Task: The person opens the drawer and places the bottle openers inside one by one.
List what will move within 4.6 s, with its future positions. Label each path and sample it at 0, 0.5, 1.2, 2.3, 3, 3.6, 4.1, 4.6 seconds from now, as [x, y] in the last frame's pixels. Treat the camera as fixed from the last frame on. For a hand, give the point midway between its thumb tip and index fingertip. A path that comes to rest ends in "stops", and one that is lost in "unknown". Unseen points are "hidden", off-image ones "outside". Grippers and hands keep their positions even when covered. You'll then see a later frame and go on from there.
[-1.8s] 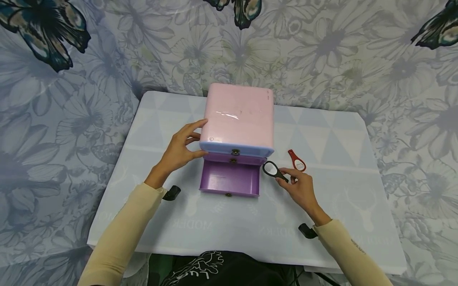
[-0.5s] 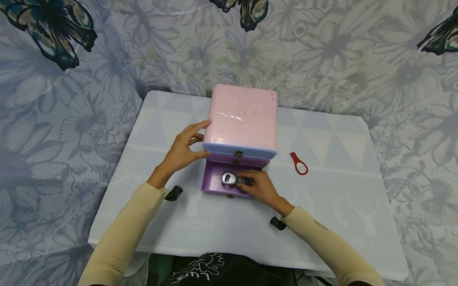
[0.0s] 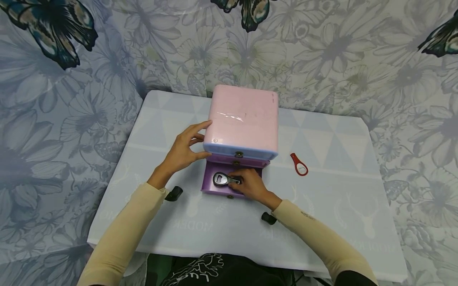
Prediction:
right hand: [228, 182] [224, 183] [221, 182] [239, 183] [261, 179] [288, 171] [300, 168] [301, 168]

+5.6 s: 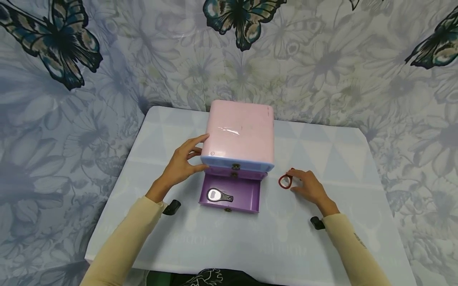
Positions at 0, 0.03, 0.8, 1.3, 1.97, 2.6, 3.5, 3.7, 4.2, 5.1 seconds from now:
red round-headed bottle opener: [288, 180] [288, 180] [289, 185] [288, 189] [283, 193] [269, 203] [248, 206] [246, 205] [241, 202] [238, 200]
right hand: [291, 183] [291, 183] [288, 188] [287, 191] [279, 195] [265, 203] [245, 207] [244, 206] [239, 202] [239, 203]

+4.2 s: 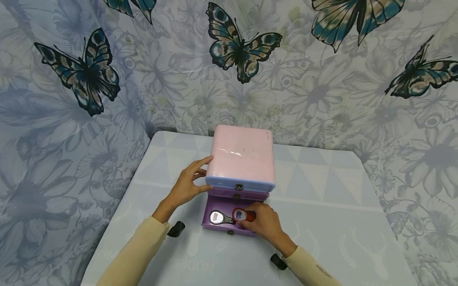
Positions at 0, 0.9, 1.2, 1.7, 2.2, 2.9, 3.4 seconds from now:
purple plastic drawer: [232, 217] [232, 217] [232, 217] [232, 217] [234, 215] [236, 206] [236, 204]
right hand: [241, 220] [241, 221] [242, 218] [248, 230] [256, 233] [259, 218] [258, 213]

